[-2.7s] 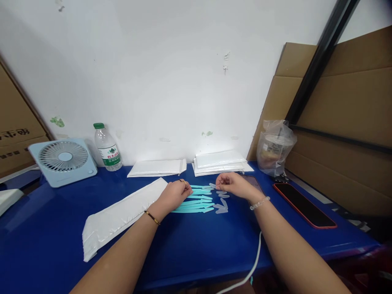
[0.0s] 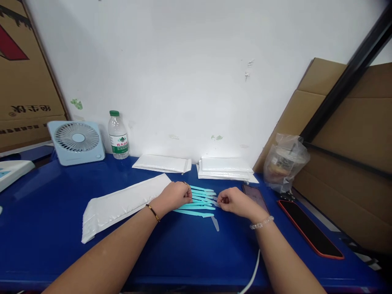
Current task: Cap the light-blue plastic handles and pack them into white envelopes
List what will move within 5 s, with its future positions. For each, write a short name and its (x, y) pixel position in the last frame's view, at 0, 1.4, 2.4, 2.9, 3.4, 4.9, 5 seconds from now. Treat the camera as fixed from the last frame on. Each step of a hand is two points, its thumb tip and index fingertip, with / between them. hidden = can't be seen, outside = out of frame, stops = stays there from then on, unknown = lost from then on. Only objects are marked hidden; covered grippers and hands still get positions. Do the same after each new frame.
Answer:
left hand: (191, 201)/(189, 201) (194, 188)/(192, 191) (195, 189)/(192, 192) (196, 187)/(192, 191) (196, 187)/(192, 192) (193, 189)/(192, 192) (193, 193)/(193, 190)
right hand: (221, 206)/(220, 209) (222, 193)/(220, 192) (219, 183)/(218, 189) (222, 181)/(220, 180) (226, 175)/(225, 180) (219, 187)/(221, 190) (223, 195)/(225, 195)

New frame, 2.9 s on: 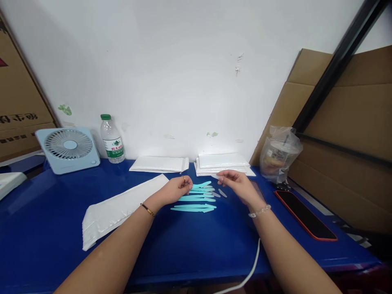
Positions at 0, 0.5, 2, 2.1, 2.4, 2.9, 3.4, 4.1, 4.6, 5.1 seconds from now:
bunch of light-blue plastic handles: (197, 197) (197, 197) (197, 197) (197, 197) (197, 197) (197, 197) (197, 197) (197, 197) (197, 197) (206, 194)
light-blue plastic handle: hidden hidden (196, 209) (196, 209) (196, 209) (196, 209) (196, 209) (206, 208) (205, 188) hidden
clear plastic cap: (222, 194) (222, 194) (222, 194) (223, 193) (222, 189) (216, 195) (210, 191) hidden hidden hidden
left hand: (194, 185)/(191, 189) (194, 185)/(191, 190) (192, 188)/(191, 190) (192, 191)/(192, 188) (196, 204)/(194, 204) (196, 197)/(192, 200) (196, 193)/(193, 195) (196, 204)/(196, 207) (196, 190)/(192, 195) (201, 196)/(198, 190)
right hand: (220, 177)/(218, 176) (223, 171)/(222, 176) (218, 183)/(219, 186) (222, 191)/(224, 190) (221, 192)/(222, 192) (220, 199)/(218, 198) (211, 194)/(210, 194) (219, 192)/(220, 192) (218, 187)/(217, 188) (212, 194)/(211, 193)

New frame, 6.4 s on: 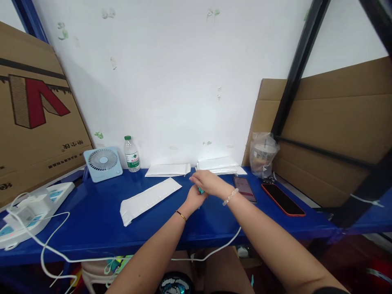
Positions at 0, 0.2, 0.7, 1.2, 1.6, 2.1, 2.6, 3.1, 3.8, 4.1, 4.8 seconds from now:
white padded envelope: (149, 199) (149, 199) (149, 199) (154, 193) (162, 183) (192, 194) (198, 174) (197, 175) (195, 193) (196, 206) (204, 178)
bunch of light-blue plastic handles: (201, 190) (201, 189) (205, 192) (219, 193) (229, 188) (217, 220) (211, 160) (204, 165) hidden hidden hidden
left hand: (210, 191)/(208, 192) (211, 191)/(207, 196) (214, 196)/(211, 188) (166, 206)/(155, 180) (166, 178)/(166, 176) (191, 185)/(197, 192) (195, 171)/(200, 162) (195, 171)/(198, 163) (189, 186)/(199, 183) (193, 231)/(192, 217) (198, 146)/(198, 146)
right hand: (191, 176)/(194, 183) (198, 178)/(196, 172) (199, 209)/(194, 194) (212, 191)/(212, 203) (221, 183)/(215, 193) (192, 213)/(192, 212) (196, 167)/(196, 167) (196, 177)/(195, 170) (208, 203)/(205, 201) (208, 226)/(205, 226) (213, 145)/(213, 146)

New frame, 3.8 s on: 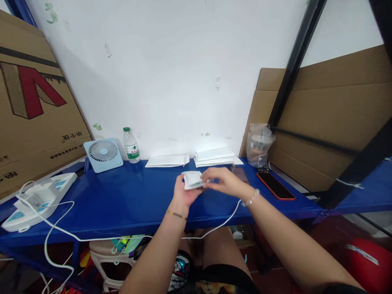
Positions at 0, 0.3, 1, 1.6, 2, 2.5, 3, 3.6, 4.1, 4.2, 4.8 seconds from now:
white padded envelope: (193, 180) (195, 191) (202, 165) (195, 196) (195, 191) (211, 147) (213, 151) stops
white padded envelope: (167, 160) (167, 160) (167, 160) (167, 160) (167, 160) (167, 160) (167, 160) (170, 183) (186, 155) (186, 154) (145, 148)
bunch of light-blue plastic handles: hidden hidden hidden hidden hidden hidden hidden hidden (210, 188) (210, 188) (206, 173)
left hand: (187, 173)/(197, 171) (192, 212)/(191, 201) (196, 134)/(196, 135) (190, 213)/(191, 208) (190, 204)/(198, 202) (177, 195)/(176, 186) unknown
right hand: (205, 187)/(203, 186) (205, 207)/(203, 208) (210, 134)/(210, 135) (202, 211)/(202, 212) (201, 207)/(199, 211) (224, 143)/(226, 145) (186, 161)/(183, 160) (194, 205)/(191, 205) (210, 177)/(203, 176) (210, 178)/(205, 178) (214, 168)/(216, 175)

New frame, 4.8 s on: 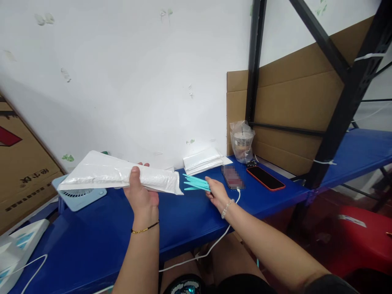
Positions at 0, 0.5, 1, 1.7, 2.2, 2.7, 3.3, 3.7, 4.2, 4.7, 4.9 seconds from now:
white padded envelope: (121, 176) (129, 182) (141, 189) (130, 179) (136, 211) stops
bunch of light-blue plastic handles: (197, 184) (193, 198) stops
light-blue plastic handle: hidden hidden hidden (194, 189) (186, 179) (191, 186) stops
left hand: (137, 168)/(132, 165) (134, 175)/(136, 173) (140, 182)/(142, 180) (142, 173)/(130, 167) (172, 183)/(171, 177) (186, 187)/(187, 184) (187, 188)/(186, 191) (188, 190)/(188, 189) (191, 190)/(191, 189) (187, 189)/(187, 190) (185, 188)/(185, 188)
right hand: (204, 176)/(208, 183) (199, 182)/(203, 188) (187, 186)/(184, 185) (204, 182)/(204, 183) (197, 176)/(198, 176) (202, 182)/(202, 182) (202, 185)/(204, 184) (202, 184)/(203, 183) (202, 188)/(203, 187) (203, 183)/(205, 183) (206, 183)/(208, 182)

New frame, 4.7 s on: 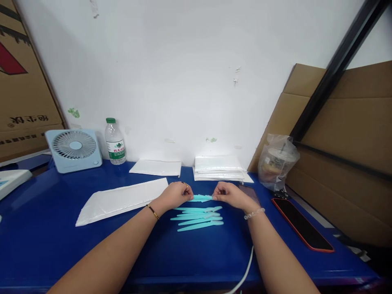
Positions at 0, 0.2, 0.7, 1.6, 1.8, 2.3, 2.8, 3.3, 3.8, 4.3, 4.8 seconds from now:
light-blue plastic handle: hidden hidden hidden hidden hidden (203, 222) (203, 222) (203, 222) (203, 222) (198, 219) (202, 198)
left hand: (191, 196)/(190, 198) (188, 194)/(188, 193) (198, 199)/(197, 199) (198, 207)/(196, 203) (194, 201)/(192, 201) (193, 205)/(190, 201) (193, 197)/(192, 198) (200, 202)/(197, 197) (195, 201)/(193, 197) (202, 205)/(200, 198) (193, 202)/(192, 202)
right hand: (214, 198)/(217, 197) (217, 197)/(220, 197) (208, 204)/(211, 203) (216, 207)/(216, 205) (217, 202)/(219, 202) (210, 220)/(211, 214) (216, 199)/(217, 198) (213, 210)/(215, 206) (218, 200)/(220, 198) (217, 217)/(215, 215) (218, 202)/(218, 202)

